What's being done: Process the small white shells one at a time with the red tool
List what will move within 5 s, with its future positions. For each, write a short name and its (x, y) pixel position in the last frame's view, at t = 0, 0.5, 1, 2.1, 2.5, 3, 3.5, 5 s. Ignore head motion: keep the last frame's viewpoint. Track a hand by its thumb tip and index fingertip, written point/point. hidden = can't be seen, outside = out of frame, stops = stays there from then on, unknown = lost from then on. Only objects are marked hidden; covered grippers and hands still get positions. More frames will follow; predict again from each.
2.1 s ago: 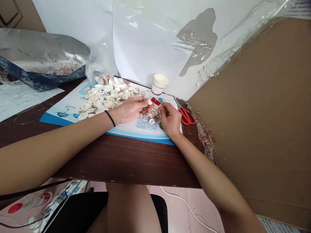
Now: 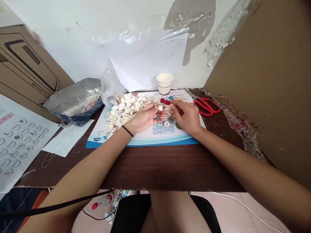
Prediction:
small red-tipped brush: (167, 102) (166, 106) (167, 107) (165, 108) (165, 110) (166, 109) (164, 110) (168, 107)
right hand: (173, 108)/(169, 105) (173, 110)/(167, 107) (174, 110)/(169, 107) (170, 113)/(167, 103) (166, 111)/(162, 108) (169, 109)/(164, 107) (166, 110)/(161, 107) (168, 109)/(164, 105)

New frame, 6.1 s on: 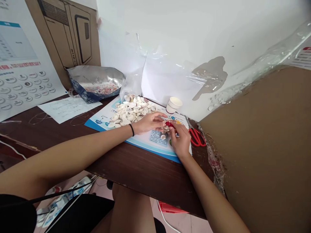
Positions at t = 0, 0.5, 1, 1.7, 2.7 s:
small red-tipped brush: (171, 125) (169, 124) (167, 126) (166, 124) (177, 120)
right hand: (171, 127)/(169, 123) (171, 127)/(168, 123) (168, 127)/(165, 124) (168, 126)/(166, 123) (178, 121)/(175, 120)

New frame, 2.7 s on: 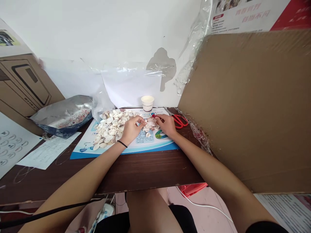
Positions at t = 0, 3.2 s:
left hand: (147, 123)/(144, 123) (137, 124)/(139, 121)

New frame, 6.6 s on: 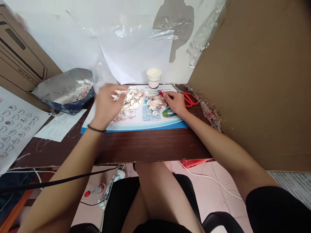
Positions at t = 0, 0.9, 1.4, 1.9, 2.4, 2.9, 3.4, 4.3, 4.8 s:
small red-tipped brush: (162, 95) (158, 96) (153, 101) (153, 101) (152, 102) (150, 101) (150, 101) (152, 100) (152, 99)
left hand: (134, 99)/(136, 93) (147, 105)/(149, 96) (151, 105)/(148, 92) (148, 99)/(150, 100) (148, 102)/(150, 98) (147, 99)/(148, 99) stops
right hand: (163, 93)/(161, 96) (160, 96)/(157, 97) (154, 103)/(151, 102) (154, 102)/(151, 101) (154, 103)/(152, 102) (154, 103)/(151, 100) (154, 103)/(149, 100) (157, 101)/(150, 99) (159, 100)/(151, 97)

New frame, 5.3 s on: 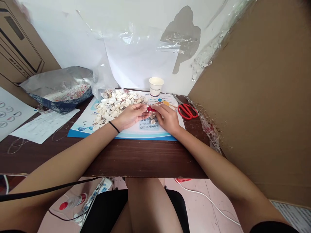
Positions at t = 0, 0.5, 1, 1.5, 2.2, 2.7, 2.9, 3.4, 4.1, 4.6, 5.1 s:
small red-tipped brush: (151, 109) (156, 106) (154, 108) (154, 111) (149, 111) (154, 111) (153, 112) (155, 111) (161, 105) (166, 102) (163, 104)
left hand: (149, 107)/(148, 109) (149, 108)/(150, 111) (149, 110)/(148, 116) (145, 109)/(144, 114) (148, 109)/(150, 108) (151, 111)/(154, 106) (152, 112)/(153, 107) (152, 112)/(153, 108) (149, 109)/(149, 104) (147, 110)/(146, 103) (145, 109)/(143, 102)
right hand: (158, 111)/(151, 108) (159, 107)/(154, 103) (159, 110)/(151, 107) (159, 114)/(151, 103) (157, 113)/(149, 109) (155, 115)/(152, 109) (155, 115)/(151, 111) (159, 113)/(153, 109) (163, 108)/(159, 103) (168, 104)/(163, 101) (166, 104)/(161, 102)

